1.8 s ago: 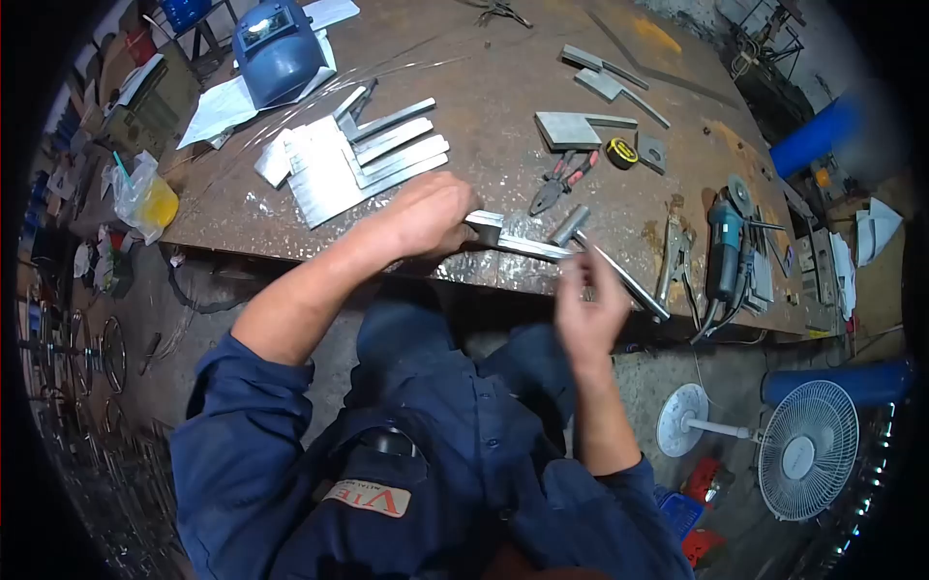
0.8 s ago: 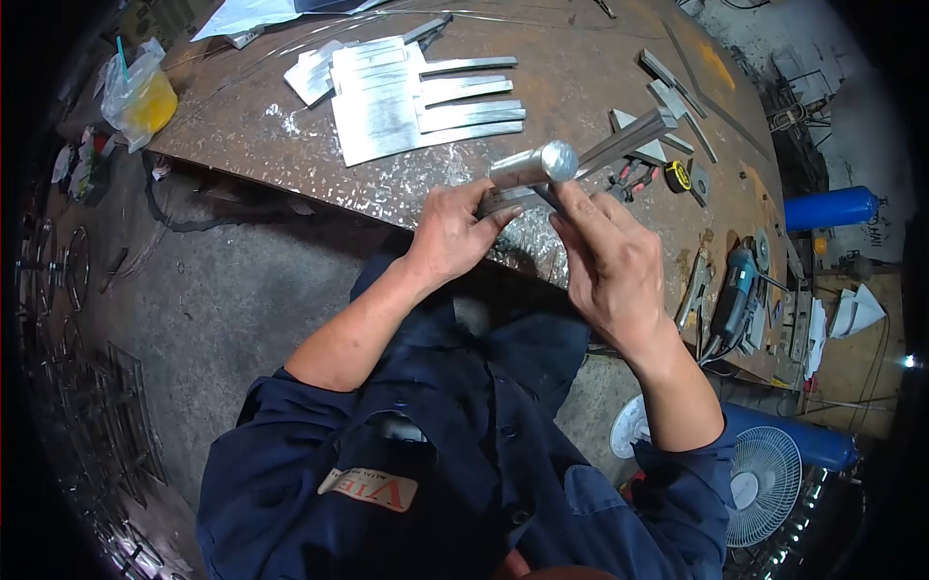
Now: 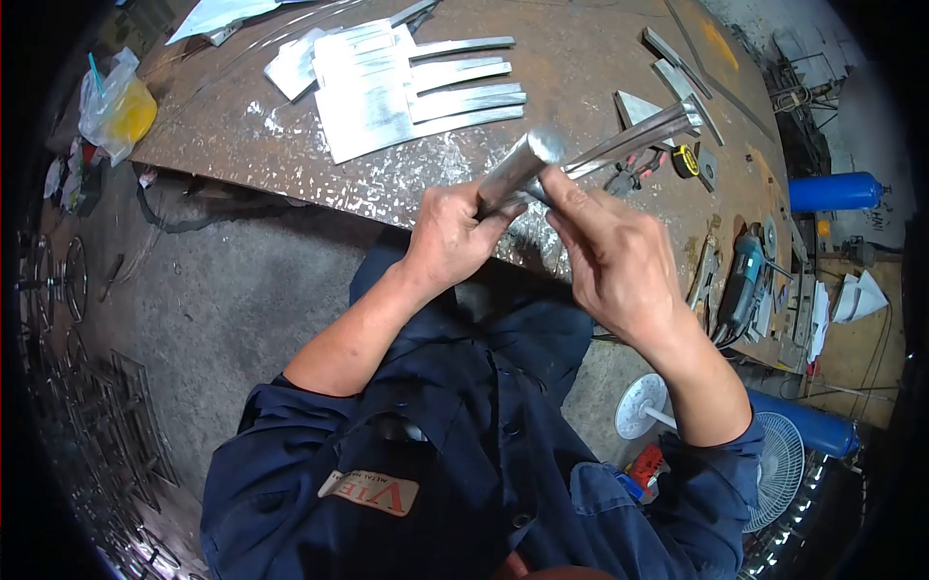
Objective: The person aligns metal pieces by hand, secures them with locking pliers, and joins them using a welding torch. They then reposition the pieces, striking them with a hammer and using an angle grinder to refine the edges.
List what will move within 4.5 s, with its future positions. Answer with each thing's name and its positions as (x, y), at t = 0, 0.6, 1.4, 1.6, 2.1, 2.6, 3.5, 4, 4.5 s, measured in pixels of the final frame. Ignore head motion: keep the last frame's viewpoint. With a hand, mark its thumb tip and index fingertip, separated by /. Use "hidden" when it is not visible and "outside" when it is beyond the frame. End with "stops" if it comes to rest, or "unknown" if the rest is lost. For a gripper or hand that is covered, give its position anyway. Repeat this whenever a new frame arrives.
stack of cleaver-shaped metal plates: (581, 164) (563, 175) (590, 212) (579, 226) (560, 214) (598, 230) (583, 221) stops
steel T-shaped hammer: (543, 191) (628, 252) stops
silver locking pliers: (707, 275) (707, 275) (707, 275) (707, 275) (703, 278) (782, 352) (617, 367) (603, 349) (607, 346)
left hand: (508, 210)/(513, 189) (515, 209)/(510, 192) (448, 170)/(496, 151) (518, 162)/(541, 154) (539, 166)/(561, 157) (609, 308)/(629, 294) (598, 297)/(612, 285) stops
right hand: (560, 224)/(542, 165) (638, 268)/(642, 241) (673, 292)/(693, 278) (608, 311)/(626, 307) (691, 292)/(710, 287) (769, 381)/(773, 359) (620, 412)/(599, 359) (612, 380)/(582, 352) (612, 374)/(590, 374)

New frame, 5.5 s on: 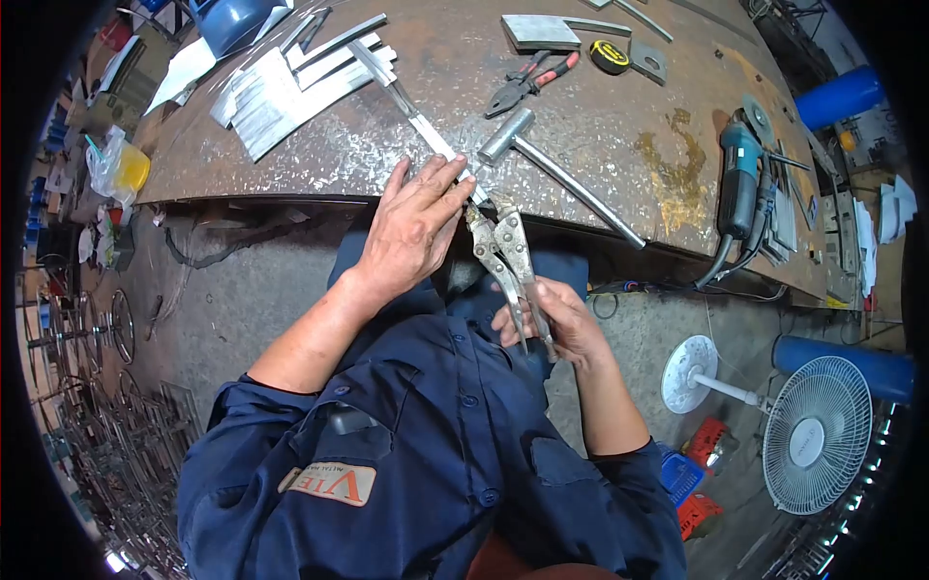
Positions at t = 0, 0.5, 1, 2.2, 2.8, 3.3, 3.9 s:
welding torch with pink nozzle: (764, 203) (764, 203) (770, 197) (588, 216) (546, 212) stops
left hand: (452, 214)/(469, 182) (360, 101)/(375, 44) (376, 70)/(385, 61) (380, 75)/(374, 66) stops
right hand: (536, 281)/(501, 292) (524, 292)/(511, 292) (755, 215)/(751, 217) (615, 298)/(627, 212) (573, 283)/(574, 196) (569, 284)/(571, 195) (563, 289)/(560, 206)

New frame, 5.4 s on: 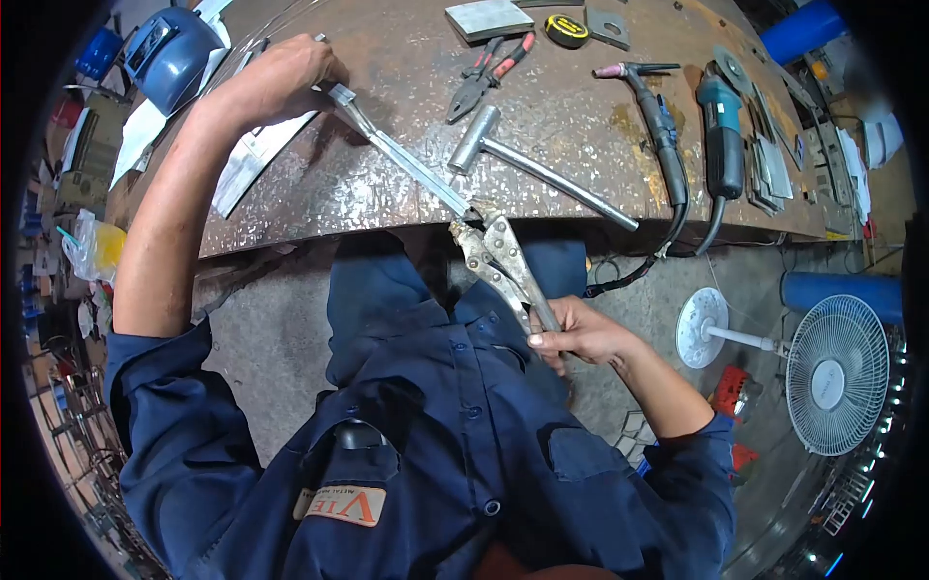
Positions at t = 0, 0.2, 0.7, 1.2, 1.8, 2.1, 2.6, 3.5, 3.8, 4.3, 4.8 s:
stack of cleaver-shaped metal plates: (377, 138) (376, 138) (371, 142) (357, 123) (320, 215) stops
steel T-shaped hammer: (537, 170) (537, 170) (537, 170) (537, 170) (537, 170) (537, 170) (486, 200) (473, 196) (479, 192) (536, 148) (547, 152)
silver locking pliers: (504, 270) (499, 270) (491, 288) (777, 100) (656, 15) (646, 28) stops
left hand: (328, 104)/(342, 87) (328, 95)/(339, 79) (315, 100)/(326, 96) (321, 108)/(337, 99) (261, 232)/(252, 213) (266, 230)/(252, 214) (265, 224)/(254, 205) (268, 222)/(254, 205) stops
right hand: (533, 351)/(538, 343) (526, 351)/(525, 344) (531, 358)/(498, 331) (780, 189)/(744, 163) (673, 29)/(672, 26) (527, 145)/(541, 121) (475, 210)/(466, 170) (473, 202)/(456, 165) (472, 201)/(460, 165) (505, 161)/(505, 126) (362, 264)/(349, 205)

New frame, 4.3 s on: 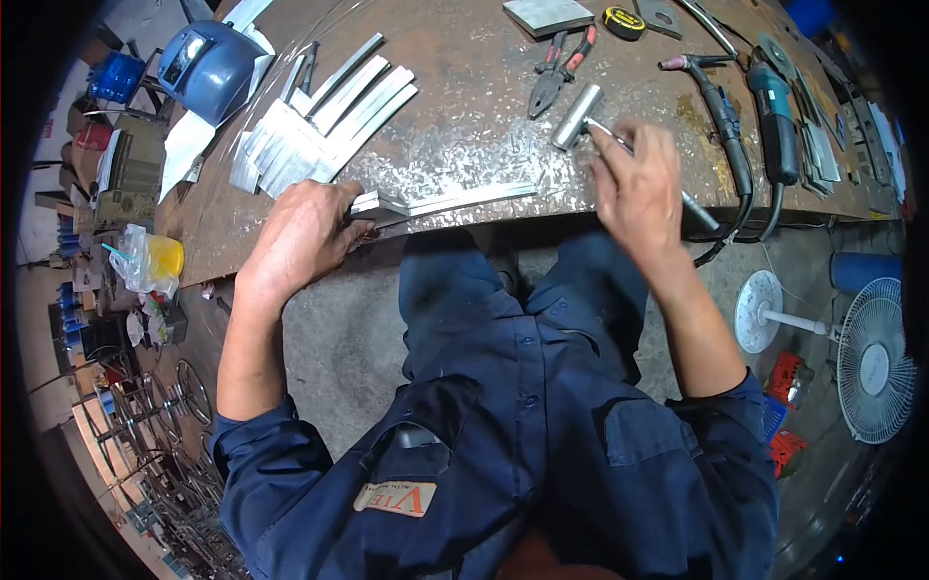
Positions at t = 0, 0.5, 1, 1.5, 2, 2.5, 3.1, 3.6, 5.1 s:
stack of cleaver-shaped metal plates: (411, 207) (409, 208) (405, 210) (444, 265) (456, 265) (465, 249) (433, 183) (421, 172) (419, 197)
steel T-shaped hammer: (617, 142) (628, 146) (628, 146) (628, 146) (628, 146) (628, 146) (608, 129) (477, 135) (444, 158)
left hand: (362, 225)/(343, 209) (363, 225)/(346, 208) (364, 222)/(346, 205) (397, 266)/(420, 267) (415, 278)/(454, 267) (429, 279)/(435, 253) (411, 207)/(413, 171) (399, 200)/(396, 172) (401, 240)/(392, 211)
right hand: (595, 157)/(594, 123) (456, 261)/(441, 203) (471, 253)/(473, 221) (486, 246)/(468, 246) (473, 244)/(467, 249) (489, 230)/(473, 226) (619, 143)/(623, 126) (509, 154)/(464, 98) (506, 198)/(405, 145)

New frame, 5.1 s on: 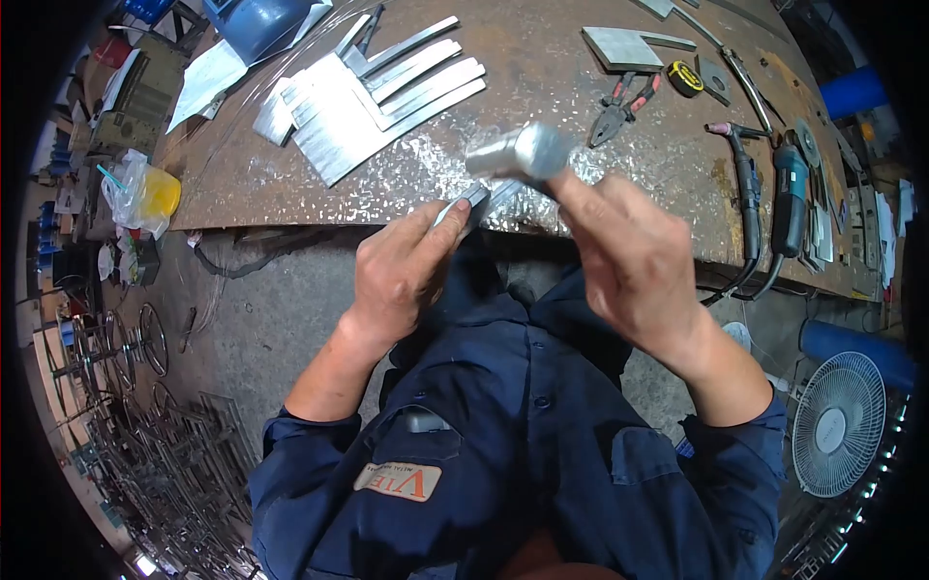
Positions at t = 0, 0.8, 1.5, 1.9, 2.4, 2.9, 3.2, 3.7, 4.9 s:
stack of cleaver-shaped metal plates: (491, 199) (483, 193) (483, 198) (496, 248) (491, 258) (497, 263) (499, 264) (502, 264) (487, 254)
steel T-shaped hammer: (549, 174) (529, 179) (651, 202) (670, 215) stops
left hand: (457, 236)/(463, 206) (458, 233)/(469, 205) (424, 178)/(418, 157) (429, 243)/(434, 235) (429, 258)/(438, 251) (435, 263)/(436, 250) (436, 263)/(437, 251) (442, 266)/(458, 265) (446, 257)/(471, 262)
right hand: (594, 228)/(537, 155) (592, 218)/(555, 165) (661, 215)/(660, 187) (521, 253)/(495, 261) (517, 260)/(498, 267) (519, 262)/(495, 266) (524, 265)/(498, 268) (501, 297)/(489, 302) (640, 450)/(608, 443)

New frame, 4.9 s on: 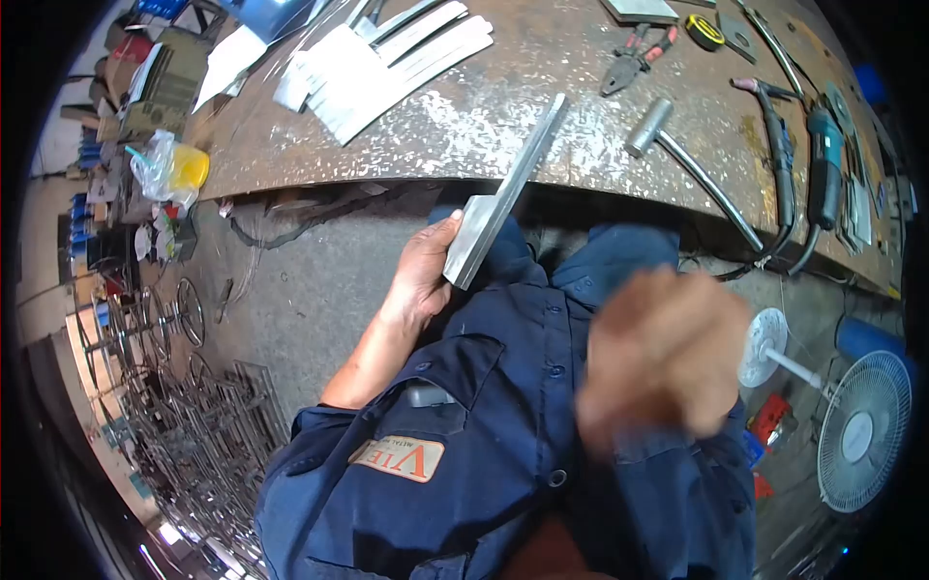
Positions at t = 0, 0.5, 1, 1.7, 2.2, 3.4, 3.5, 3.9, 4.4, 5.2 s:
stack of cleaver-shaped metal plates: (498, 206) (503, 206) (512, 198) (498, 135) (504, 101) (494, 100) (502, 97) (501, 96) (512, 70) (518, 79)
steel T-shaped hammer: (692, 170) (692, 170) (692, 170) (692, 170) (692, 170) (692, 170) (692, 170) (679, 150) (482, 124) (489, 137)
left hand: (455, 208)/(481, 214) (453, 209)/(481, 219) (456, 201)/(477, 210) (464, 155)/(443, 125) (479, 148)/(466, 118) (471, 142)/(469, 121) (472, 136)/(470, 124) (482, 139)/(476, 121) (472, 137)/(469, 117) (474, 142)/(476, 128)
right hand: (621, 408)/(586, 398) (499, 236)/(491, 244) (493, 274)/(495, 281) (495, 203)/(508, 218) (491, 163)/(448, 129) (496, 184)/(452, 145) (538, 171)/(516, 125) (673, 151)/(685, 138) (503, 143)/(482, 120) (508, 156)/(465, 109)

